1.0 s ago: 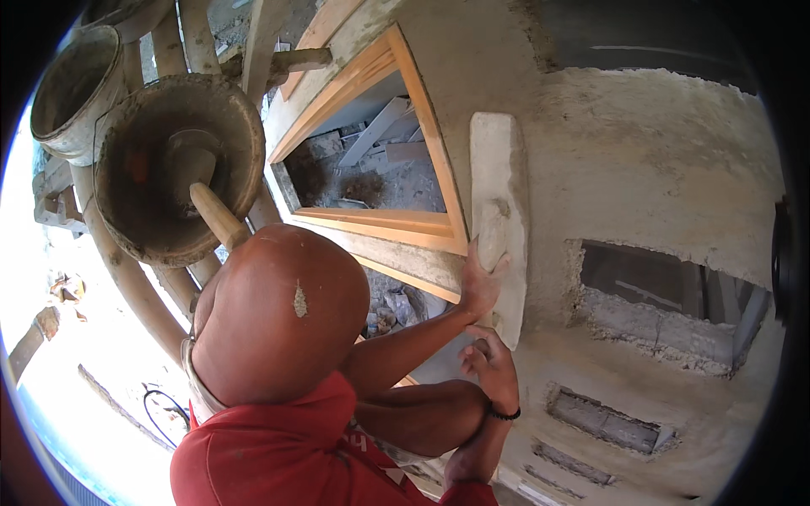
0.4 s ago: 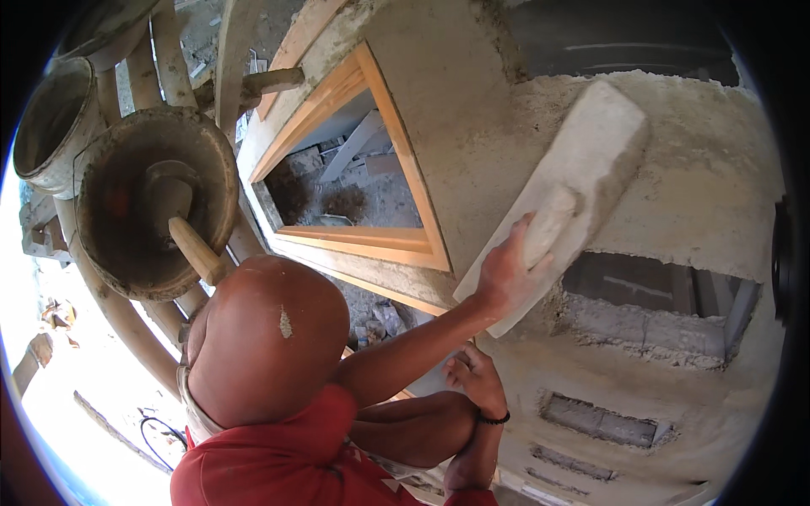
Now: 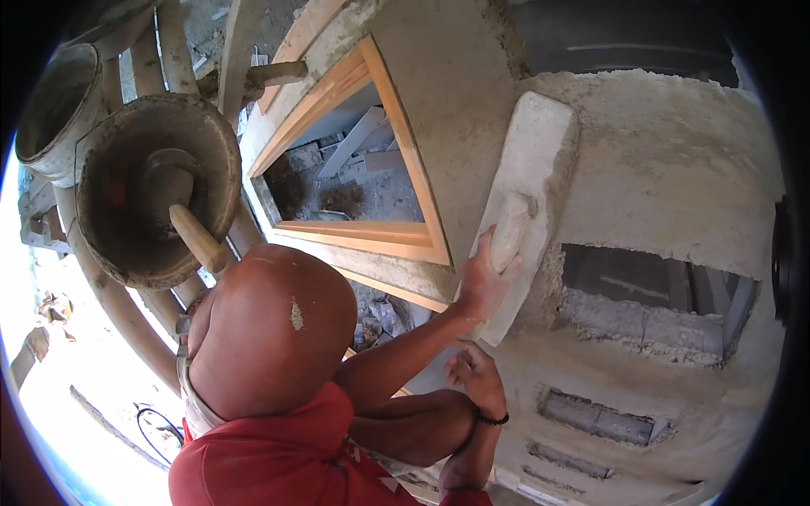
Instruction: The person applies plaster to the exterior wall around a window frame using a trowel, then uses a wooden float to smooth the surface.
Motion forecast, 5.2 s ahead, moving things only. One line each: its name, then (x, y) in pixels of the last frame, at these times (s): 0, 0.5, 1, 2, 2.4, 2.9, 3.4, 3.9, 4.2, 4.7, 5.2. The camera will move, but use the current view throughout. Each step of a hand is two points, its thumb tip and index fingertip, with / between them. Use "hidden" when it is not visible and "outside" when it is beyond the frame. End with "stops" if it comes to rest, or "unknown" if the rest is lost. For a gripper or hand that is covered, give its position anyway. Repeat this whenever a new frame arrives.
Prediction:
long wooden plaster float: (521, 213) (514, 209) (487, 217) (503, 206) (505, 227) (548, 202) (485, 246) (503, 245) (559, 250) (630, 234) (564, 245)
left hand: (522, 257)/(498, 222) (517, 250)/(491, 216) (498, 249)/(475, 224) (513, 244)/(486, 215) (517, 264)/(492, 240) (543, 252)/(517, 215) (486, 282)/(464, 253) (503, 301)/(479, 266) (534, 317)/(520, 283) (526, 262)/(515, 227) (508, 266)/(481, 227)
right hand: (452, 360)/(450, 345) (456, 362)/(452, 347) (453, 361)/(451, 346) (453, 360)/(450, 346) (454, 364)/(450, 353) (458, 366)/(454, 352) (450, 351)/(449, 341) (490, 328)/(500, 315) (498, 322)/(515, 308) (571, 304)/(583, 301) (533, 318)/(557, 305)

